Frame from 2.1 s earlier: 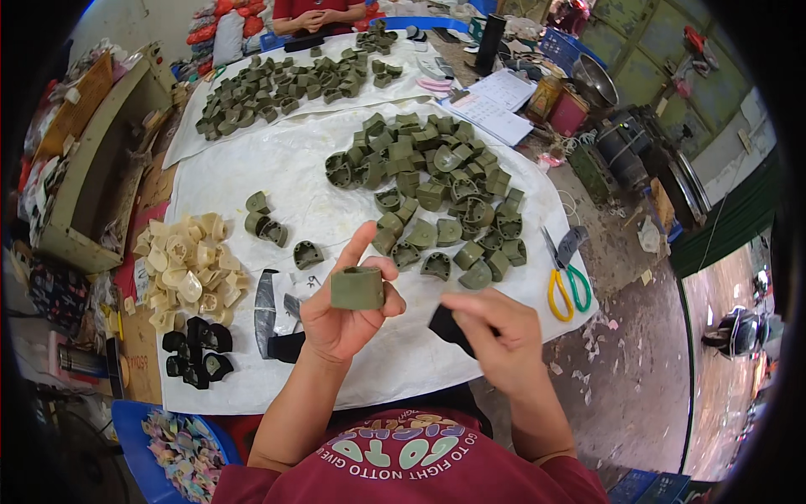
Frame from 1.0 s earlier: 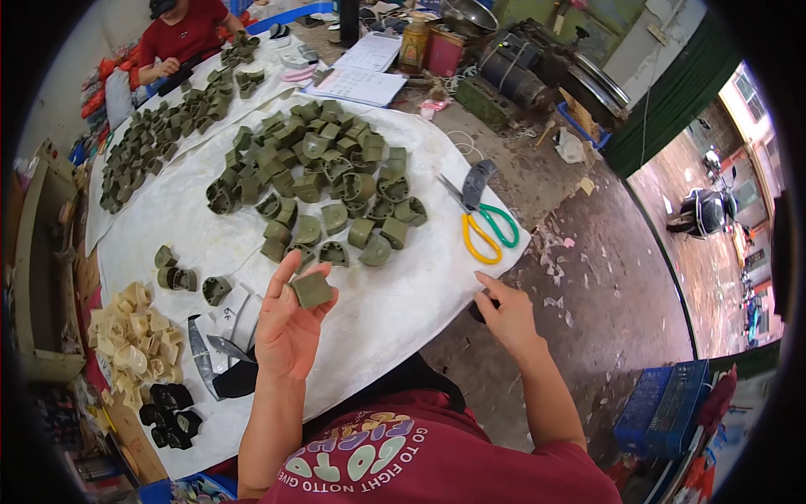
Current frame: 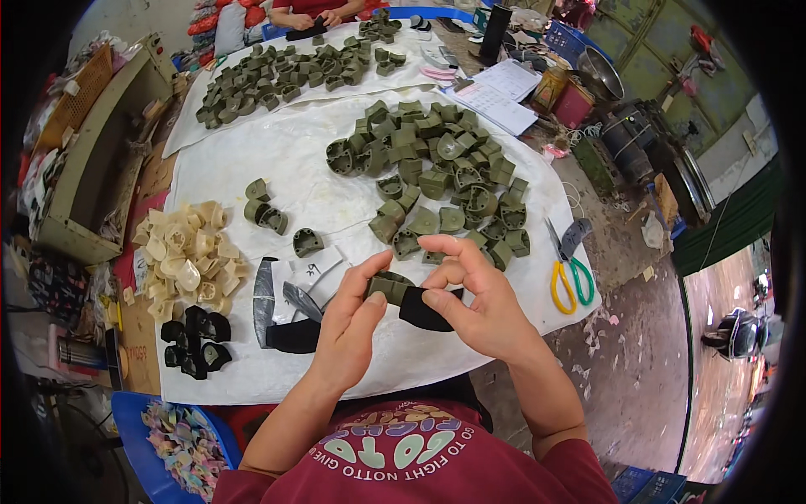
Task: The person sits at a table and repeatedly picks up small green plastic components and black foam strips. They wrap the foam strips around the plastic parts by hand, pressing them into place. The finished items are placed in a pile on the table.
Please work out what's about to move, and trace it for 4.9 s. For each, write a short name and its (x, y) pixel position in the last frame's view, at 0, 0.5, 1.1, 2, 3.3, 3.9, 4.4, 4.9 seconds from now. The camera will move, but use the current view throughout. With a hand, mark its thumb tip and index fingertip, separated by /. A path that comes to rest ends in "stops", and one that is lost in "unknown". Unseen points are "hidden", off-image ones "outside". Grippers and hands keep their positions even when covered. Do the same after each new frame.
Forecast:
green plastic heel block: (389, 289) (388, 286) (387, 284) (411, 296) (414, 325) (399, 314) (398, 309) (395, 302)
black foam strip: (428, 309) (420, 301) (426, 281) (460, 288) (441, 314) (409, 304) (404, 302) (398, 300)
left hand: (380, 301)/(388, 256) (388, 314)/(389, 254) (399, 303)/(350, 234) (420, 327)/(360, 241) (423, 351)/(417, 298) (404, 336)/(411, 281) (402, 332)/(405, 279) (394, 328)/(393, 288)
right hand: (433, 297)/(427, 245) (426, 292)/(421, 240) (413, 343)/(407, 306) (434, 300)/(435, 283) (435, 313)/(436, 301) (411, 335)/(416, 315) (410, 320)/(421, 307) (411, 321)/(417, 294)

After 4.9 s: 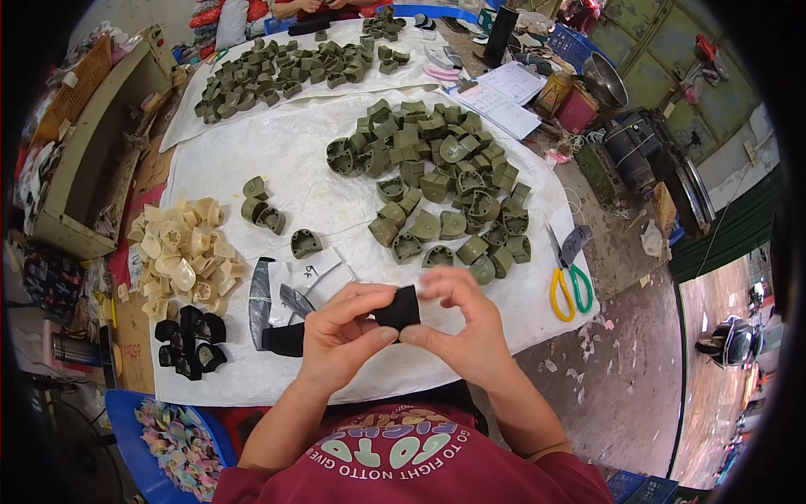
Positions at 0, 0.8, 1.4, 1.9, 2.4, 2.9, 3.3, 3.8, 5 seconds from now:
green plastic heel block: (395, 310) (396, 294) (408, 300) (399, 317) (389, 300) (393, 304) (403, 294) (401, 301) (376, 300)
black foam strip: (398, 307) (393, 287) (407, 299) (399, 317) (388, 300) (393, 304) (400, 310) (404, 319) (371, 291)
left hand: (394, 336)/(394, 295) (381, 295)/(403, 272) (414, 328)/(409, 268) (410, 348)/(379, 264) (406, 336)/(371, 263) (395, 331)/(369, 257) (411, 330)/(388, 267) (370, 326)/(373, 247) (352, 302)/(340, 246)
right hand: (411, 329)/(418, 302) (414, 288)/(410, 263) (434, 267)/(403, 268) (415, 278)/(387, 281) (400, 293)/(383, 269) (399, 301)/(387, 260) (415, 286)/(406, 264) (388, 344)/(386, 261) (384, 296)/(367, 275)

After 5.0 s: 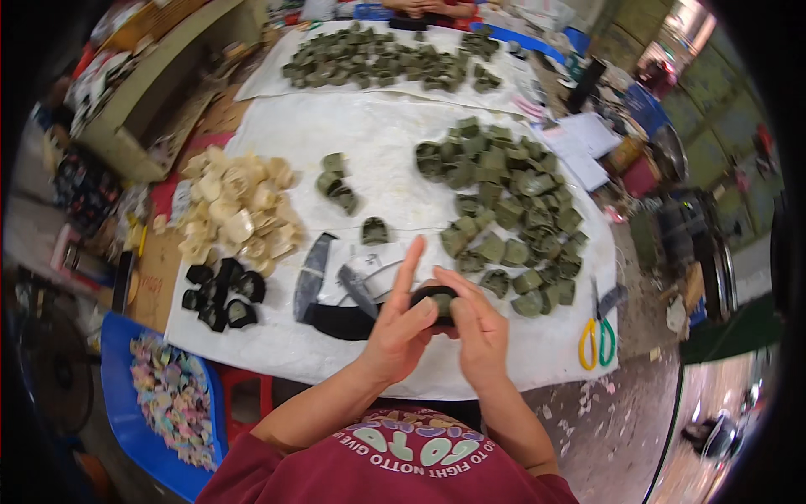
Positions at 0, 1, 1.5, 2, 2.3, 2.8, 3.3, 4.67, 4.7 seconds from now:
green plastic heel block: (436, 305) (264, 324) (270, 323) (270, 323) (270, 323) (270, 323) (270, 323) (244, 315) (245, 314)
black foam strip: (433, 295) (263, 324) (270, 325) (270, 325) (270, 325) (270, 325) (270, 325) (245, 315) (245, 314)
black-wrapped heel block: (194, 300) (194, 300) (190, 297) (178, 307) stops
left hand: (429, 300)/(422, 245) (264, 327)/(245, 307) (236, 285)/(218, 273) (188, 322)/(172, 308) (196, 319)/(179, 287) (194, 301)/(180, 274) (218, 293)/(211, 271) (255, 309)/(244, 271) (255, 310)/(242, 272)
right hand: (454, 303)/(440, 278) (405, 316)/(408, 294) (407, 312)/(408, 289) (428, 311)/(427, 289) (437, 311)/(436, 289) (437, 314)/(437, 291) (439, 315)/(438, 296) (372, 319)/(385, 300) (373, 318)/(384, 301)

